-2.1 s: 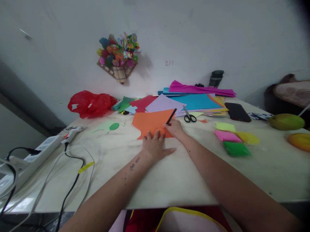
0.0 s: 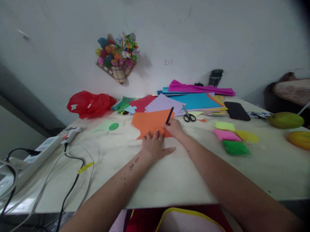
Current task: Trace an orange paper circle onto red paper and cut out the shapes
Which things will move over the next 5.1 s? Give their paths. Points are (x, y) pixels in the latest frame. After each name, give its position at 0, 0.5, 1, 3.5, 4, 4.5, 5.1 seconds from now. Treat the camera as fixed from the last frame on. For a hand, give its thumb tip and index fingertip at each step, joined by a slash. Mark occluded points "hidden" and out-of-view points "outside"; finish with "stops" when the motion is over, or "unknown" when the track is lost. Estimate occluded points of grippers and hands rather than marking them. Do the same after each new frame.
black pencil: (170, 116) (169, 115) (172, 114) (165, 122) (166, 122) (167, 120) (168, 119)
right hand: (164, 124)/(164, 125) (165, 124)/(165, 127) (165, 125)/(165, 126) (156, 133)/(156, 133) (157, 133)/(157, 133) (158, 133)/(159, 133) (160, 132)/(161, 131)

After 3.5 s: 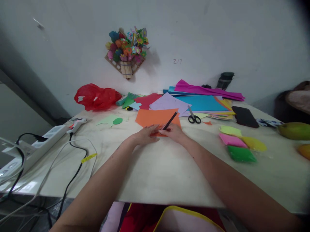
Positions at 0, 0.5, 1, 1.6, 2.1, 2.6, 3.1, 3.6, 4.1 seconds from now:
black pencil: (170, 121) (170, 121) (172, 119) (173, 118) (175, 117) (176, 116) (178, 116) (180, 119) (185, 119)
right hand: (160, 131)/(159, 131) (160, 131)/(161, 132) (162, 131)/(163, 131) (164, 130)/(164, 130) (166, 129)/(167, 129) (168, 127)/(169, 127) (168, 125)/(169, 126) (169, 122)/(168, 123) (175, 118)/(173, 118)

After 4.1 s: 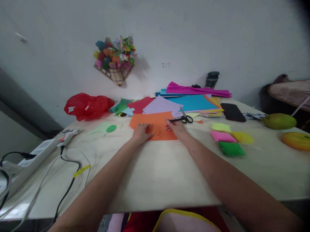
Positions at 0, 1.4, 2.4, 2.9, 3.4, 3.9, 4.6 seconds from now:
black pencil: (177, 120) (182, 117) (189, 119) (184, 121) (182, 122) (181, 124) (182, 115)
orange paper circle: (154, 130) (162, 126) (168, 129) (167, 131) (166, 131) (165, 131) (164, 131)
left hand: (154, 133)/(150, 125) (161, 123)/(157, 126) (166, 131)/(170, 130) (166, 136)/(170, 139) (168, 136)/(168, 137) (168, 138)/(164, 128) (165, 138)/(159, 125)
right hand: (167, 120)/(166, 120) (173, 118)/(172, 117) (178, 114)/(177, 117) (173, 120)/(174, 120) (174, 124)/(172, 120) (173, 127)/(170, 123) (170, 122)/(170, 124)

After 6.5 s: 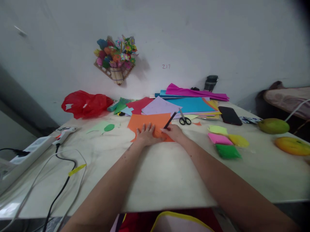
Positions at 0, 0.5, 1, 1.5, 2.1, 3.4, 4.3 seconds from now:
black pencil: (170, 121) (169, 120) (169, 120) (168, 120) (171, 121) (175, 130) (172, 133)
right hand: (161, 130)/(162, 130) (161, 130)/(161, 130) (161, 129)/(162, 130) (160, 130)/(161, 130) (161, 128)/(162, 130) (167, 130)/(166, 124) (167, 138)/(167, 128)

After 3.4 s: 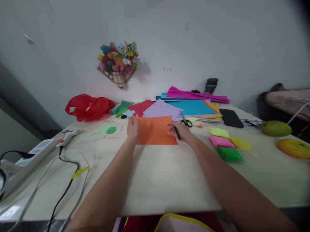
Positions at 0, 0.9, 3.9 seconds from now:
orange paper sheet: (155, 130) (153, 127) (115, 121)
left hand: (138, 116)/(135, 116) (166, 136)/(161, 129) (110, 121)/(107, 119)
right hand: (169, 133)/(168, 126) (169, 140)/(168, 130) unknown

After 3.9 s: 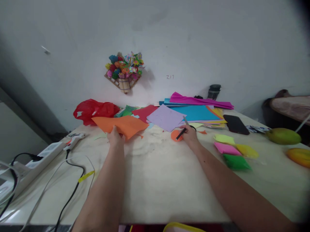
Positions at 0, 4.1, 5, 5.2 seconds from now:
black pencil: hidden (178, 125) (185, 129) (185, 130)
orange paper sheet: (120, 126) (172, 117) stops
orange paper circle: hidden (171, 128) (178, 130) (178, 131)
red paper sheet with hole: (144, 113) (158, 128) (160, 134) (160, 135)
left hand: (116, 125)/(113, 124) (151, 137)/(151, 136) (149, 143)/(147, 142) (149, 141)/(147, 141)

